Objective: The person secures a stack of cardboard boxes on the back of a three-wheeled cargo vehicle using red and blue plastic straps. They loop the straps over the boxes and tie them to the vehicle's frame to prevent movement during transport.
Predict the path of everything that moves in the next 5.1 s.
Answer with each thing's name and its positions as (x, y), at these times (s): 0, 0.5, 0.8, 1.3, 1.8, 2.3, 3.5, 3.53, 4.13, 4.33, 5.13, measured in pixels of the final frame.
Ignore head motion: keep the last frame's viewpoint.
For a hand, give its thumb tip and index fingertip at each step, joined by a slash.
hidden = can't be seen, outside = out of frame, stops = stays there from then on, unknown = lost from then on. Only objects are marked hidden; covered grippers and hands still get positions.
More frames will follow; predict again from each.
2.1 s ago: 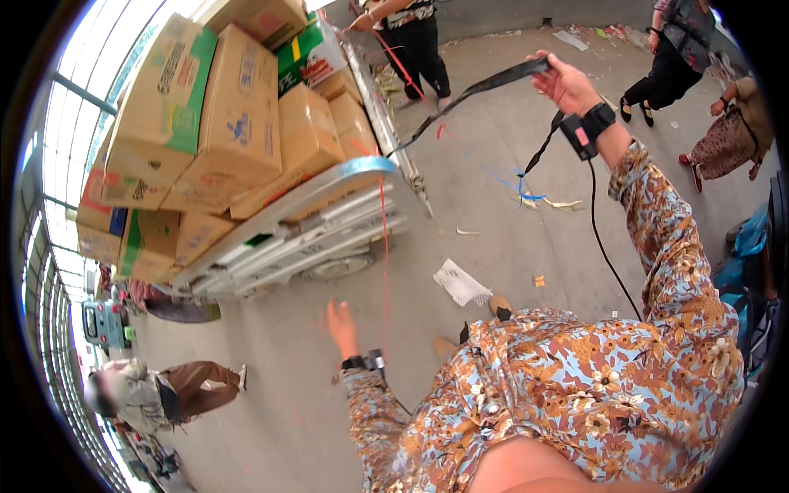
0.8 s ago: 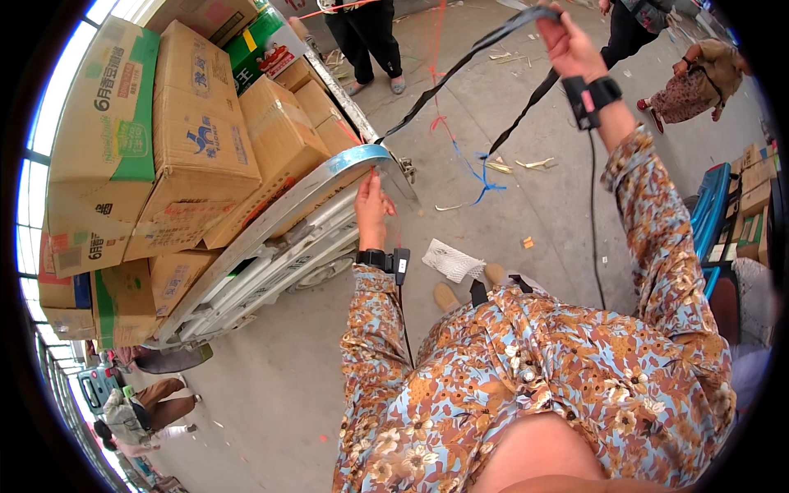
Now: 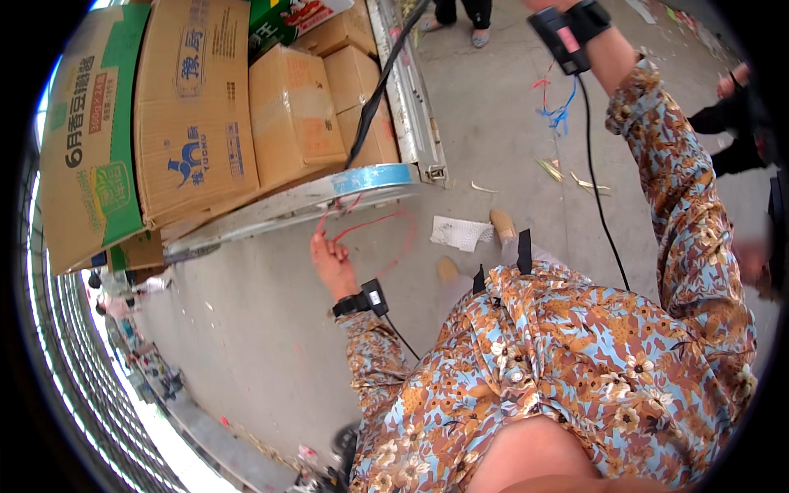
black strap: (380, 89) (488, 117) (534, 159) (517, 340) (623, 328) (629, 366) (569, 140) (578, 121) (581, 214) (595, 261) (597, 269)
red plastic strap: (376, 224) (401, 300) (430, 342) (519, 344) (572, 381) (610, 404) hidden hidden (614, 71) (608, 120) (641, 119)
left hand: (319, 240)/(326, 235) (354, 366)/(359, 361) (401, 392)/(406, 387) (491, 377)/(488, 373) (500, 467)/(503, 461) (527, 460)/(517, 456) (585, 196)/(584, 204) (590, 169)/(593, 179) (555, 239)/(549, 235) (575, 303)/(573, 287) (591, 273)/(569, 264)
right hand: outside (528, 73)/(508, 76) (576, 191)/(552, 190) (545, 340)/(536, 348) (649, 305)/(650, 319) (646, 370)/(635, 372) (596, 122)/(599, 139) (608, 97)/(615, 120) (597, 179)/(590, 187) (597, 241)/(599, 241) (610, 240)/(598, 250)

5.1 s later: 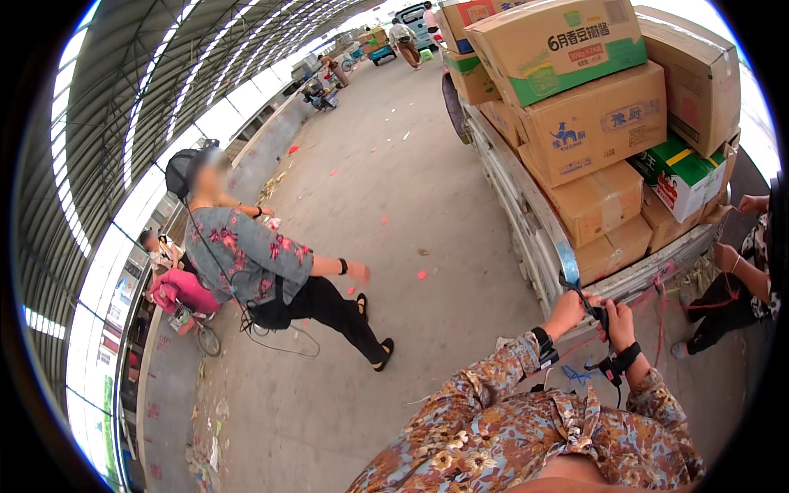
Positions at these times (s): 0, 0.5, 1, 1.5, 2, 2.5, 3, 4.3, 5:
black strap: (594, 308) (586, 305) (566, 314) (551, 319) (542, 299) (500, 298) (474, 299) (455, 291) (492, 259)
red plastic strap: (660, 314) (623, 304) (579, 299) (530, 359) (511, 347) (460, 285) (362, 265) (308, 282) (364, 262)
left hand: (595, 298)/(592, 293) (592, 308)/(593, 307) (551, 303)/(559, 307) (537, 316)/(541, 319) (529, 291)/(527, 300) (429, 280)/(434, 285) (337, 273)/(347, 270) (227, 284)/(239, 266) (274, 261)/(280, 258)
right hand: (611, 301)/(601, 308) (597, 297)/(591, 298) (583, 332)/(585, 342) (575, 334)/(580, 340) (551, 304)/(557, 314) (537, 300)/(534, 310) (498, 300)/(497, 310) (479, 279)/(478, 289) (515, 253)/(511, 262)

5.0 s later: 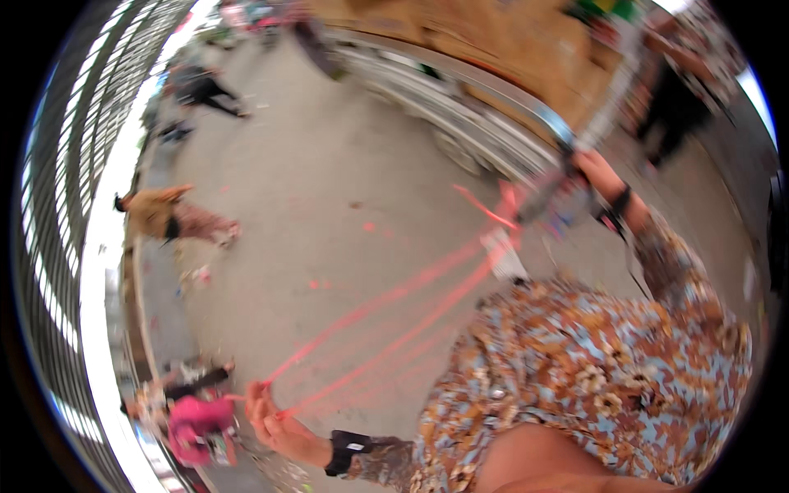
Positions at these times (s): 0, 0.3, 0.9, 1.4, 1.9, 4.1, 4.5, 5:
black strap: (549, 185) (559, 173) (634, 165) (643, 153) (623, 163) (651, 119) (603, 220) (473, 172)
red plastic strap: (382, 314) (428, 278) (625, 152) (618, 182) (583, 196) (665, 223) (605, 305) (299, 286)
left hand: (263, 429)/(264, 412) (303, 333)/(301, 341) (593, 128)/(595, 130) (434, 232)/(414, 226) (536, 182)/(532, 188) (651, 133)/(642, 139) (577, 276)/(586, 271) (223, 330)/(227, 327)
right hand: (579, 162)/(578, 175) (578, 150)/(566, 147) (645, 141)/(634, 135) (657, 142)/(647, 143) (639, 146)/(629, 143) (648, 122)/(648, 111) (620, 191)/(615, 177) (467, 173)/(448, 157)

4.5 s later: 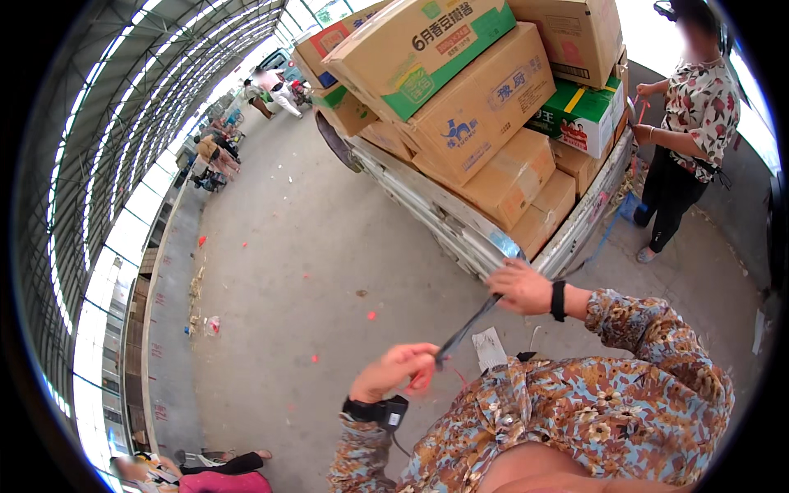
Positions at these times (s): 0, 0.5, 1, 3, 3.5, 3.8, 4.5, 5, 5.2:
black strap: (469, 327) (371, 306) (359, 167) hidden hidden hidden hidden hidden hidden
red plastic strap: (454, 373) (292, 349) (258, 157) (336, 38) (371, 33) (376, 35) (355, 48) (382, 36) (384, 34)
left hand: (431, 356)/(443, 355) (228, 373)/(231, 372) (214, 254)/(220, 253) (333, 44)/(337, 44) (363, 57)/(367, 59) (361, 58)/(365, 59) (356, 41)/(362, 42) (384, 56)/(391, 51) (384, 55)/(391, 49)
right hand: (499, 305)/(495, 296) (368, 306)/(362, 298) (318, 52)/(326, 53) outside outside unknown

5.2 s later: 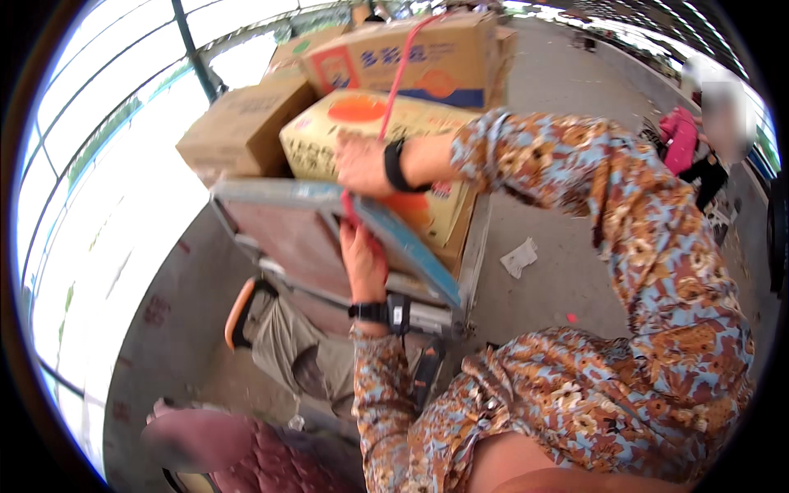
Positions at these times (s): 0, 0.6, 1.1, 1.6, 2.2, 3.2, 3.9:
red plastic strap: (386, 123) (418, 117) (412, 114) (415, 116) (364, 138) (306, 107) (330, 144)
left hand: (379, 211)/(368, 193) (392, 195)/(393, 185) (392, 198)/(391, 190) (389, 195)/(394, 183) (362, 223)/(368, 212) (272, 266)/(294, 250) (244, 325)/(269, 328)
right hand: (378, 173)/(379, 167) (393, 166)/(396, 164) (396, 166)/(397, 162) (395, 164)/(394, 161) (402, 108)/(374, 90) (327, 97)/(326, 86) (353, 116)/(352, 105)

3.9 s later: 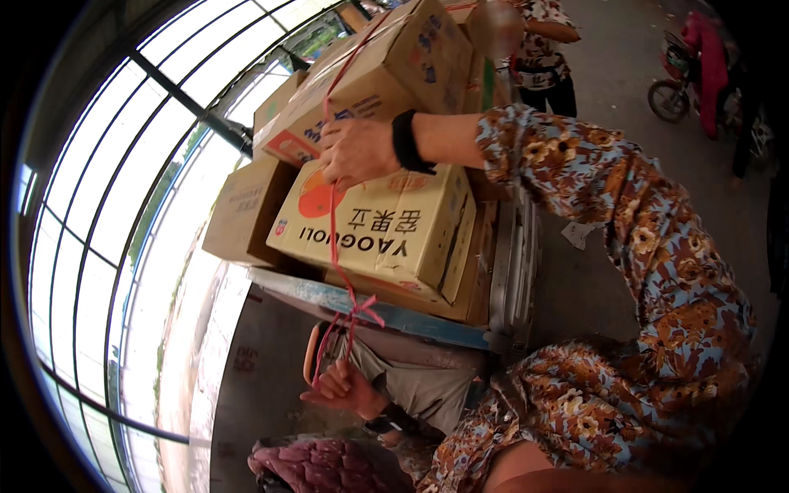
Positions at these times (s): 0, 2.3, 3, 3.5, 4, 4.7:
red plastic strap: (333, 222) (272, 236) hidden hidden hidden hidden
left hand: (309, 393)/(329, 392) (538, 464)/(533, 453) outside unknown

